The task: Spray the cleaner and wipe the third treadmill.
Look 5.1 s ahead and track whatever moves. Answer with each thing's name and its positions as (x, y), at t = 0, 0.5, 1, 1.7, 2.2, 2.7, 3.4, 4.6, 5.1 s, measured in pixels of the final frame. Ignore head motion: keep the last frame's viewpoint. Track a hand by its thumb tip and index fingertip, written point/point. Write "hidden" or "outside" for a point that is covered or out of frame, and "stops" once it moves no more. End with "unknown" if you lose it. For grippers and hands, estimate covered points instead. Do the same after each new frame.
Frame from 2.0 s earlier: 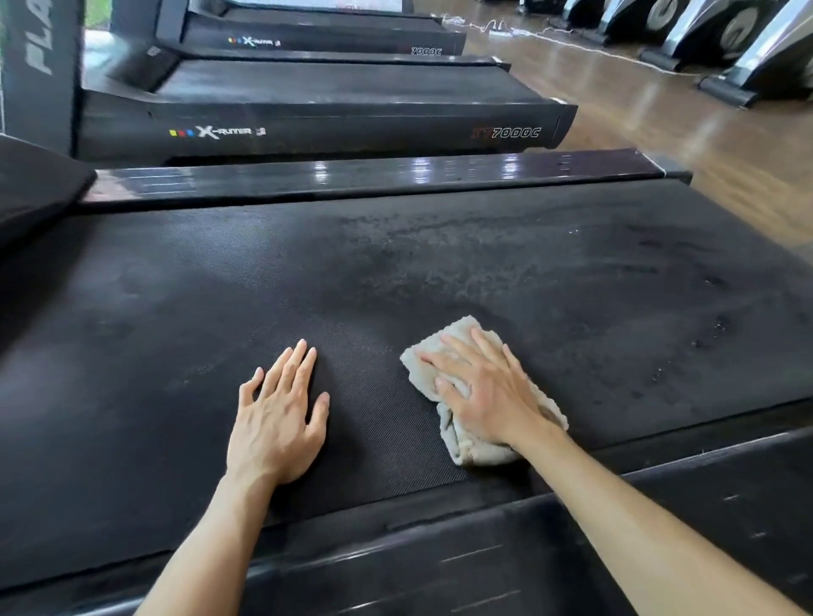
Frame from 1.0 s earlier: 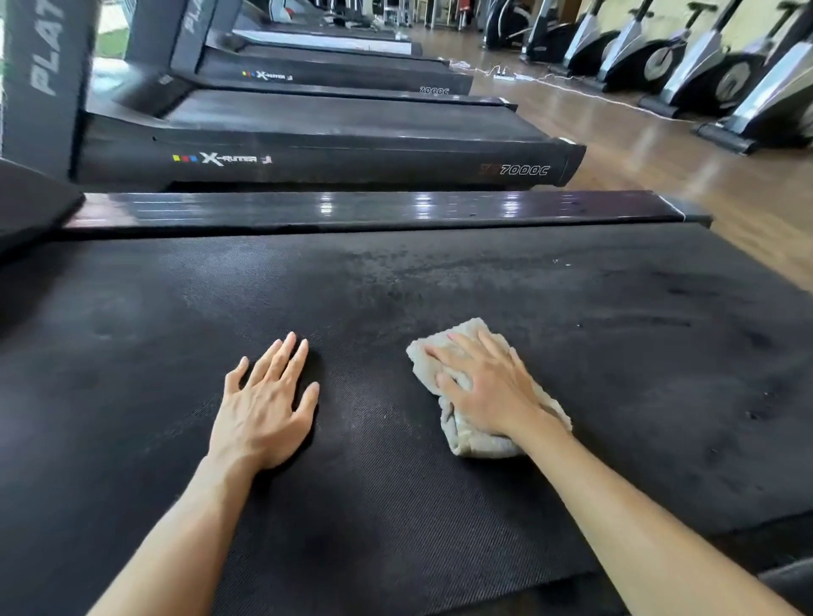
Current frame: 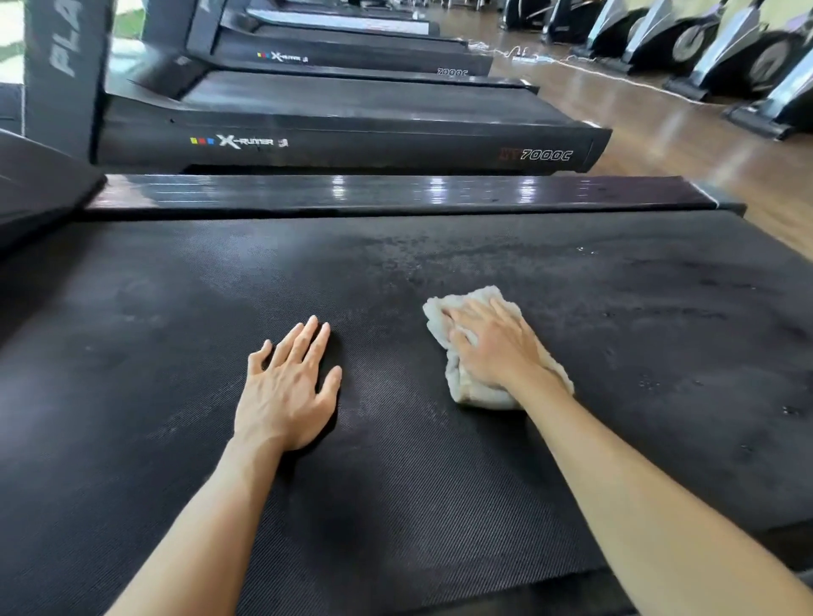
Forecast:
light gray cleaning cloth: (492, 349) (475, 339) (477, 323) (435, 334) (439, 326) (440, 311) (421, 272) (463, 290) (461, 287)
left hand: (334, 367)/(324, 320) (334, 366)/(324, 320) (335, 365)/(325, 320) (336, 366)/(326, 320) (345, 354)/(330, 308) (354, 298)/(330, 261) stops
right hand: (458, 326)/(443, 310) (443, 316)/(428, 302) (448, 299)/(434, 293) (405, 323)/(384, 313) (408, 315)/(390, 303) (414, 297)/(393, 282) (400, 254)/(389, 255) (440, 276)/(426, 276) (439, 270)/(426, 272)

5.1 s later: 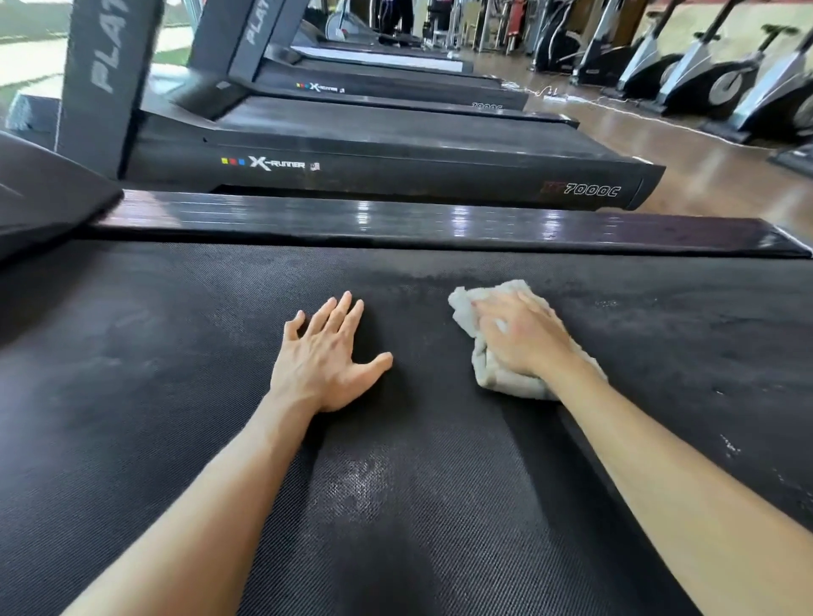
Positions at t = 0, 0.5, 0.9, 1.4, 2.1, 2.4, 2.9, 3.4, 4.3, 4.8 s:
light gray cleaning cloth: (521, 342) (475, 288) (420, 288) (411, 292) (508, 291) (474, 325) (648, 525) outside outside outside
left hand: (390, 351)/(361, 296) (393, 350)/(334, 291) (392, 351)/(332, 290) (394, 352)/(334, 290) (394, 352)/(336, 291) (395, 351)/(357, 297) (560, 555)/(463, 451) outside/(648, 590) (652, 571)/(551, 463) outside/(667, 506)
right hand: (494, 318)/(476, 319) (451, 272)/(444, 275) (394, 275)/(386, 276) (382, 287)/(381, 278) (482, 275)/(479, 272) (448, 308)/(431, 306) (600, 507)/(562, 468) outside/(699, 597) outside/(751, 546) outside/(774, 549)

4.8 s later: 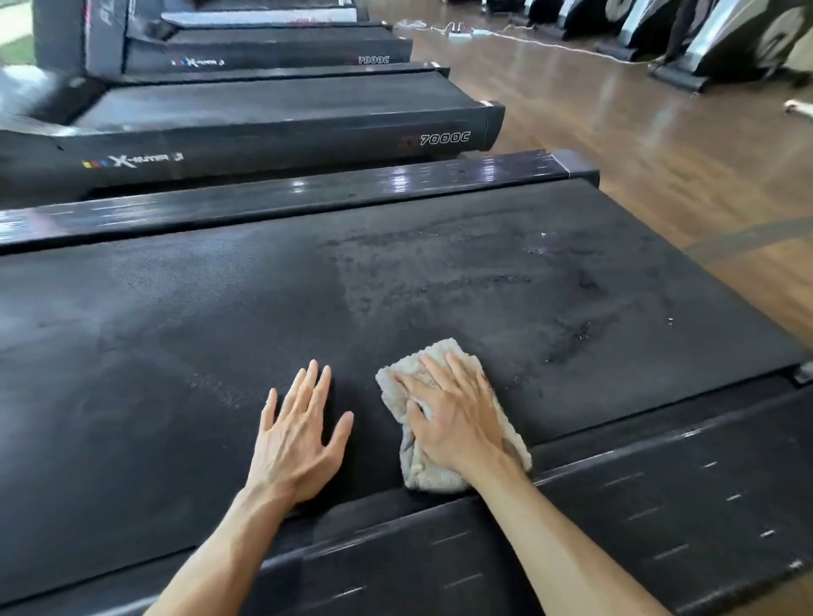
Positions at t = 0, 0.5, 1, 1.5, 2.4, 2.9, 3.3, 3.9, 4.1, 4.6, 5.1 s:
light gray cleaning cloth: (450, 415) (454, 391) (444, 386) (417, 390) (439, 389) (425, 404) (441, 385) (455, 424) (476, 381) (478, 370) (463, 383)
right hand: (417, 400)/(401, 376) (422, 376)/(410, 361) (408, 371)/(398, 355) (381, 378)/(371, 355) (403, 378)/(390, 361) (392, 399)/(374, 376) (406, 376)/(390, 359) (419, 412)/(398, 397) (438, 358)/(433, 357) (441, 347)/(435, 343) (429, 363)/(422, 355)

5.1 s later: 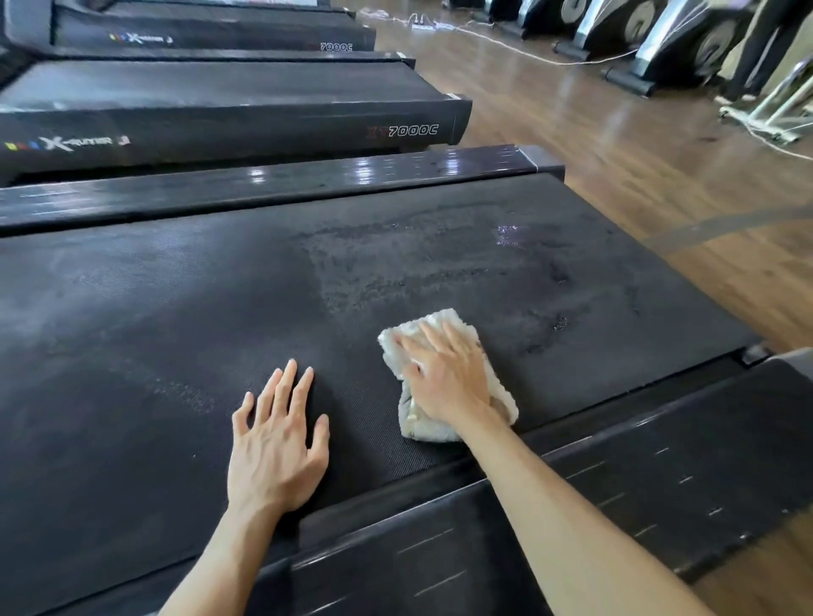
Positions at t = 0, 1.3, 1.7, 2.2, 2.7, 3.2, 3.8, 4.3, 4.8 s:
light gray cleaning cloth: (445, 376) (452, 322) (467, 345) (442, 330) (445, 328) (426, 314) (369, 311) (361, 320) (368, 331)
left hand: (321, 416)/(306, 371) (316, 363)/(296, 326) (318, 363)/(298, 327) (319, 364)/(299, 327) (319, 363)/(299, 327) (318, 362)/(298, 327) (318, 364)/(286, 324) stops
right hand: (410, 357)/(402, 350) (420, 298)/(414, 297) (432, 329)/(423, 327) (411, 319)/(399, 311) (410, 299)/(407, 309) (391, 279)/(392, 294) (334, 286)/(340, 311) (327, 310)/(327, 316) (339, 320)/(331, 325)

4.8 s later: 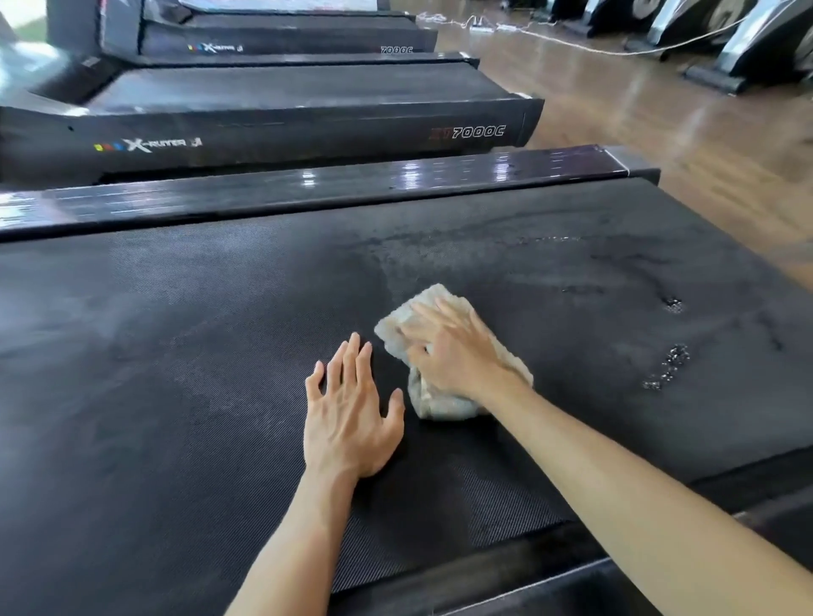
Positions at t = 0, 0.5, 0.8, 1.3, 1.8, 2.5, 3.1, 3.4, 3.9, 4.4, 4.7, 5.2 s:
light gray cleaning cloth: (450, 353) (475, 367) (454, 327) (444, 344) (458, 353) (504, 311) (478, 299) (523, 355) (575, 414) (625, 433) (578, 400) (606, 445)
left hand: (398, 389)/(364, 343) (398, 387)/(365, 343) (397, 387)/(365, 341) (398, 388)/(365, 344) (398, 387)/(365, 340) (398, 389)/(366, 347) (399, 389)/(367, 346) (399, 390)/(367, 346) (419, 391)/(392, 347) (493, 408)/(457, 354) stops
right hand: (419, 340)/(406, 343) (441, 351)/(430, 352) (414, 295)/(415, 319) (418, 330)/(409, 344) (428, 347)/(413, 348) (475, 292)/(466, 304) (457, 290)/(456, 298) (490, 344)/(473, 344) (538, 398)/(511, 380) (582, 411)/(560, 388) (535, 374)/(518, 366) (558, 412)/(541, 394)

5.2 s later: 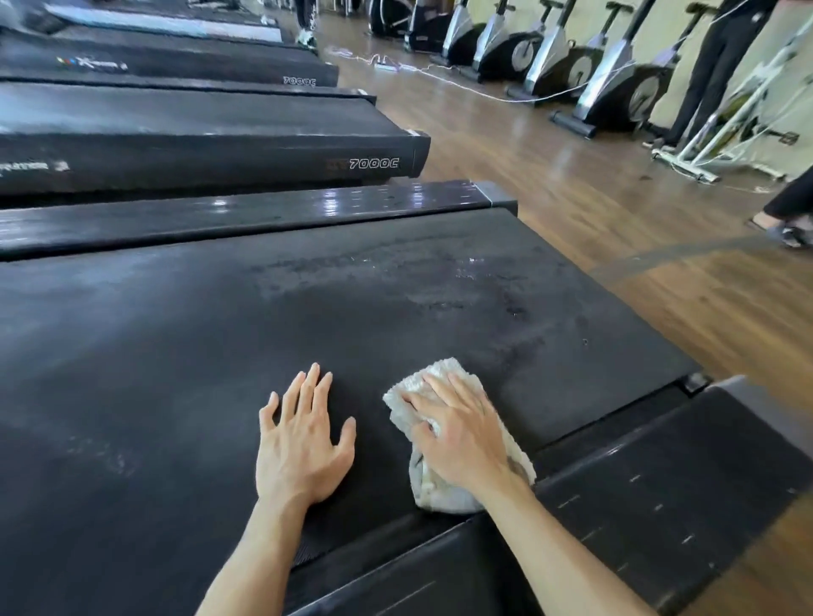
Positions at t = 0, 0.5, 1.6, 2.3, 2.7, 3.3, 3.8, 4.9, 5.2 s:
light gray cleaning cloth: (456, 437) (415, 382) (366, 290) (320, 305) (314, 286) (306, 313) (321, 306) (317, 276) (298, 294)
left hand: (348, 417)/(327, 373) (253, 340)/(232, 311) (236, 323)/(212, 291) (236, 323)/(211, 290) (236, 323)/(212, 292) (236, 324)/(195, 290) stops
right hand: (416, 413)/(406, 400) (383, 366)/(372, 362) (329, 255)/(337, 276) (279, 290)/(281, 297) (280, 262)/(291, 281) (275, 303)/(268, 307) (290, 297)/(285, 306) (294, 267)/(297, 279) (271, 288)/(270, 300)

